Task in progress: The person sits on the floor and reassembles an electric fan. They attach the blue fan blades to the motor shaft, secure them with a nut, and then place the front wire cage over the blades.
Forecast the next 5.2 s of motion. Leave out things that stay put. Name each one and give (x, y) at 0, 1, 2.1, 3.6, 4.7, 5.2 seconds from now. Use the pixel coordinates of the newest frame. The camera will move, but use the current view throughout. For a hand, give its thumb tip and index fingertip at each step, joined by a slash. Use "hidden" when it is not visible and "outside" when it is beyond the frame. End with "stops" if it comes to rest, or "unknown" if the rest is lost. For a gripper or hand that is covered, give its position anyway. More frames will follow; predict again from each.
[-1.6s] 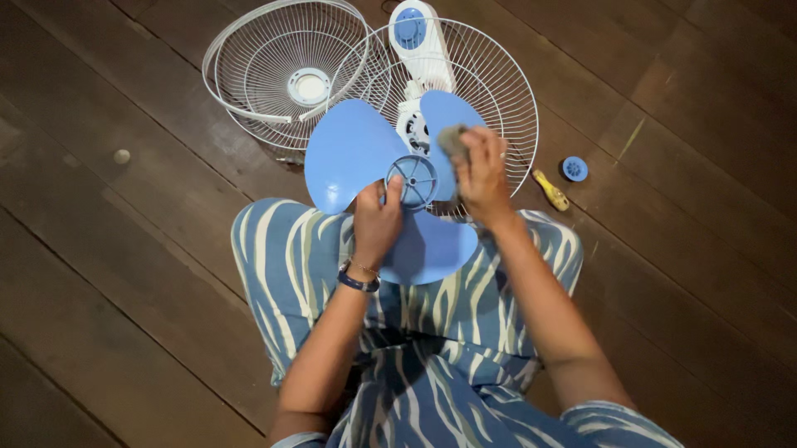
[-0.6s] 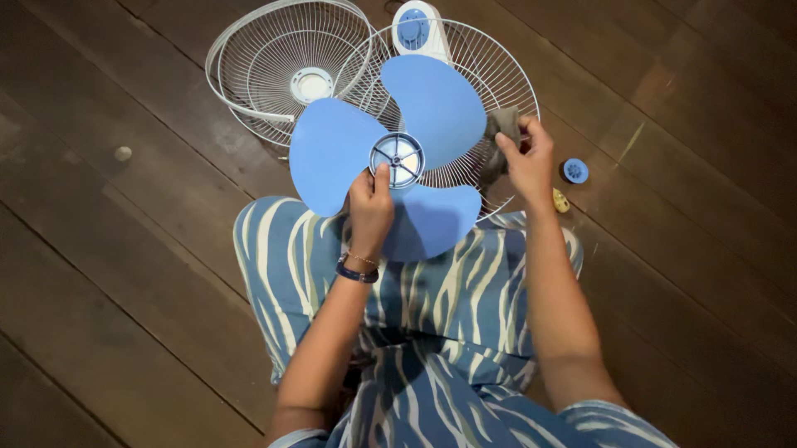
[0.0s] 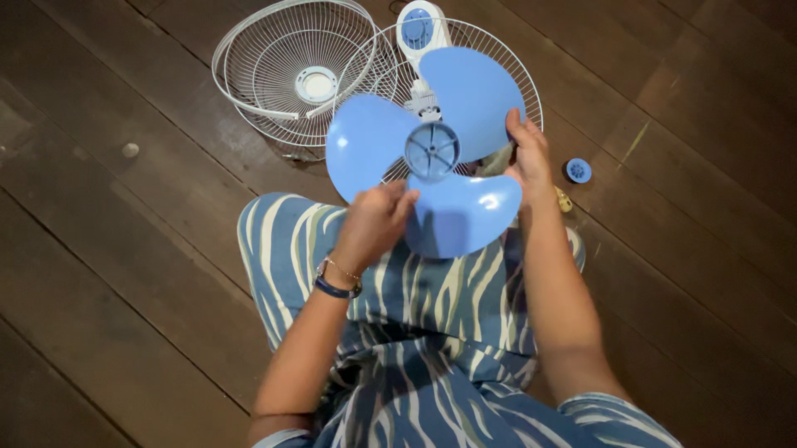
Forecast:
blue three-blade fan propeller: (431, 151) (444, 170) (409, 153) (389, 145) (401, 143) (392, 152)
grey cleaning cloth: (497, 159) (493, 154) (486, 155) (500, 115) (427, 139) (503, 127)
left hand: (416, 194)/(408, 199) (443, 181)/(430, 132) (404, 129)/(388, 150) (377, 126)/(365, 148) (385, 123)/(377, 149) (380, 129)/(368, 154)
right hand: (515, 110)/(499, 105) (506, 92)/(487, 91) (490, 151)/(500, 126) (499, 142)/(513, 114) (443, 163)/(442, 128) (519, 139)/(521, 102)

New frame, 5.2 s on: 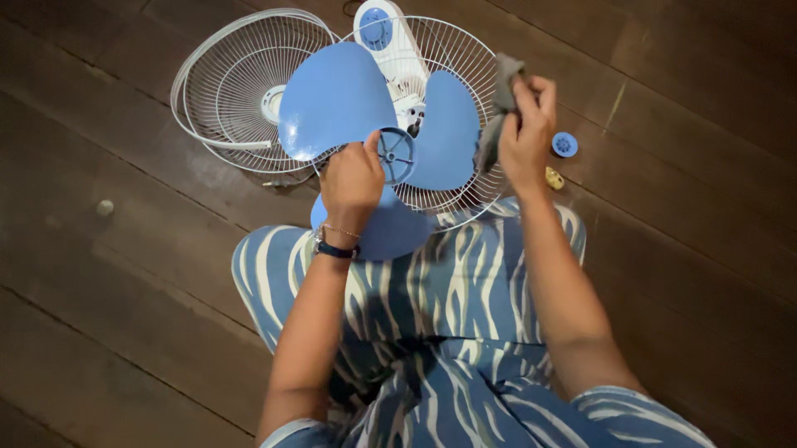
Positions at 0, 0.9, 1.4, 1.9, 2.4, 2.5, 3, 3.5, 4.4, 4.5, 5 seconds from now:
blue three-blade fan propeller: (390, 156) (395, 158) (440, 121) (483, 117) (472, 110) (468, 109) (417, 103) (436, 91) (448, 43) (440, 63) (433, 97)
grey cleaning cloth: (501, 109) (531, 113) (529, 155) (524, 177) (524, 177) (524, 177) (524, 177) (524, 177) (524, 177) (524, 177) hidden
left hand: (374, 135)/(366, 162) (376, 138)/(373, 163) (419, 106)/(415, 134) (471, 97)/(452, 129) (478, 148)/(461, 81) (473, 142)/(455, 77) (414, 100)/(408, 68) (414, 94)/(425, 78) (312, 110)/(297, 95) (306, 115)/(299, 105) (313, 120)/(308, 108)
right hand: (517, 116)/(512, 78) (554, 116)/(560, 88) (536, 155)/(546, 134) (580, 123)/(562, 117) (571, 111)/(560, 99) (565, 101)/(549, 88) (471, 130)/(477, 80) (425, 139)/(461, 54) (442, 71)/(465, 20) (433, 94)/(452, 36) (426, 134)/(440, 68)

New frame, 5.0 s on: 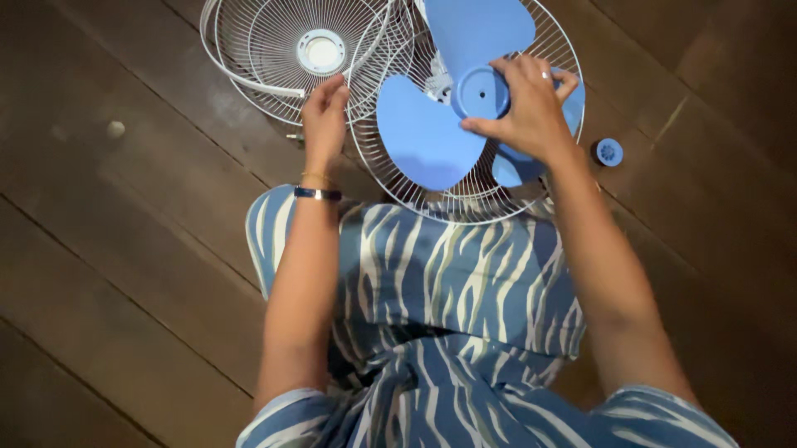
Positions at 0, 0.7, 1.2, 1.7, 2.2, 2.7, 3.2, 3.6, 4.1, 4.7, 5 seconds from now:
blue three-blade fan propeller: (481, 96) (482, 92) (555, 75) (593, 82) (603, 92) (617, 102) (605, 114) (601, 129) (607, 133) (587, 118) (584, 117)
white fan body with rear wire cage: (461, 109) (461, 109) (456, 111) (474, 105) (481, 118) (500, 122) (499, 113) stops
left hand: (344, 90)/(341, 77) (361, 95)/(343, 78) (376, 112)/(375, 97) (381, 95)/(426, 109) (438, 131)/(440, 116) (466, 141)/(454, 126) (467, 128)/(463, 113) (471, 129)/(463, 114) (477, 126)/(468, 108) (487, 118)/(472, 104) (488, 119)/(473, 106)
right hand: (464, 134)/(494, 66) (469, 130)/(497, 61) (592, 66)/(556, 61) (624, 84)/(583, 75) (635, 97)/(590, 87) (648, 109)/(602, 95) (640, 114)/(595, 104) (634, 123)/(601, 117) (637, 127)/(621, 127) (599, 104)/(590, 106) (598, 104)/(590, 105)

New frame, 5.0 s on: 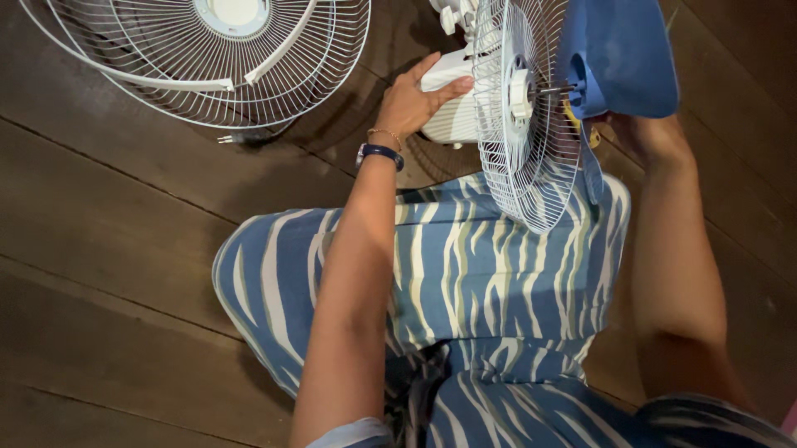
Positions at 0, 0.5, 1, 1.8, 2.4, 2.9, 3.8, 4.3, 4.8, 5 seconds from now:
blue three-blade fan propeller: (592, 86) (595, 81) (597, 78) (582, 79) (579, 78) (567, 78) (590, 76) (569, 70) (546, 70) (532, 74)
white fan body with rear wire cage: (501, 93) (503, 91) (503, 89) (503, 86) (507, 84) (504, 84) (522, 70) (510, 74) (497, 75) (490, 84)
left hand: (470, 89)/(438, 58) (472, 82)/(437, 54) (472, 80)/(437, 50) (471, 79)/(432, 46) (476, 75)/(435, 46) (476, 77)/(436, 45) (481, 70)/(441, 44) (467, 70)/(431, 39) (454, 61)/(410, 32) (470, 18)/outside
right hand: (613, 71)/(599, 68) (607, 77)/(596, 64) (602, 75)/(600, 59) (578, 71)/(586, 52) (580, 85)/(583, 58) (568, 87)/(571, 64) (608, 63)/(604, 67) (579, 72)/(568, 59) (554, 71)/(556, 58) (541, 70)/(540, 57)

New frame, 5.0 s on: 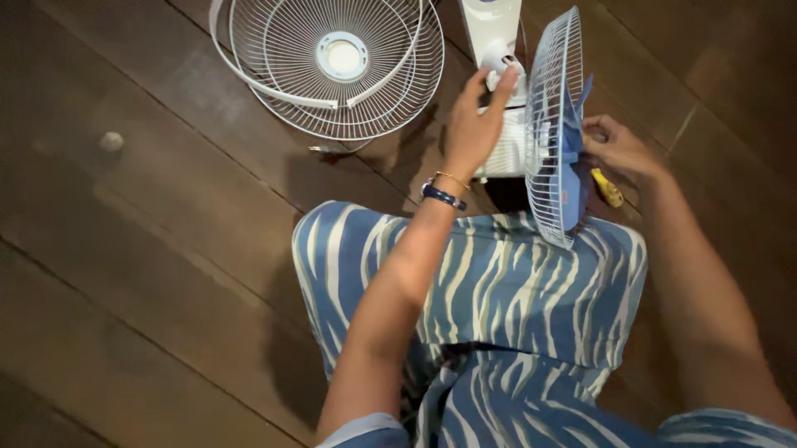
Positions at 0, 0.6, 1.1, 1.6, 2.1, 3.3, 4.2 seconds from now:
blue three-blade fan propeller: (570, 143) (485, 125) (470, 120) (464, 116) (458, 114) (496, 129) (531, 133)
white fan body with rear wire cage: (528, 137) (489, 132) (481, 125) (478, 123) (477, 120) (509, 127) (509, 127)
round blue blade nut: hidden (632, 172) (632, 172) (632, 172) (632, 172) (632, 172) (584, 165)
left hand: (513, 86)/(482, 71) (384, 103)/(391, 54) (371, 69)/(369, 43) (362, 68)/(355, 47) (353, 85)/(359, 66) (470, 146)/(470, 108) (586, 141)/(609, 115)
right hand: (574, 134)/(575, 126) (507, 151)/(513, 99) (491, 134)/(491, 105) (488, 130)/(485, 106) (558, 117)/(552, 116) (490, 157)/(494, 113) (598, 159)/(602, 154)

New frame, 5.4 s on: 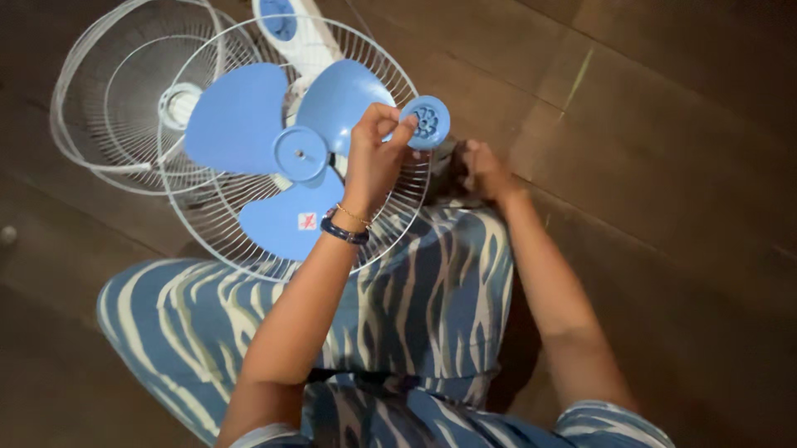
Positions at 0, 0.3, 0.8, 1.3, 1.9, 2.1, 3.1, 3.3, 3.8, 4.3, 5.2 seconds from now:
grey cleaning cloth: (448, 172) (471, 146) (379, 177) (387, 179) (380, 194) (381, 193) (383, 180) (381, 178) (392, 172) (413, 188) (400, 182)
round blue blade nut: (423, 123) (395, 134) (395, 156) (400, 177) (382, 155) (390, 155) (380, 159) (383, 160) (386, 161) (392, 152) (389, 164)
left hand: (412, 121)/(406, 125) (391, 141)/(385, 116) (397, 161)/(400, 124) (387, 173)/(403, 157) (378, 159)/(386, 132) (386, 159)/(392, 129) (374, 159)/(384, 133) (377, 161)/(385, 134) (380, 161)/(390, 135) (391, 168)/(386, 135) (381, 160)/(378, 155)
right hand: (460, 178)/(459, 164) (511, 132)/(513, 123) (402, 147)/(392, 131) (428, 166)/(405, 159) (403, 176)/(388, 167) (404, 171)/(395, 163) (428, 172)/(398, 160) (416, 161)/(401, 149) (434, 157)/(417, 142) (414, 154)/(413, 138) (434, 155)/(412, 139)

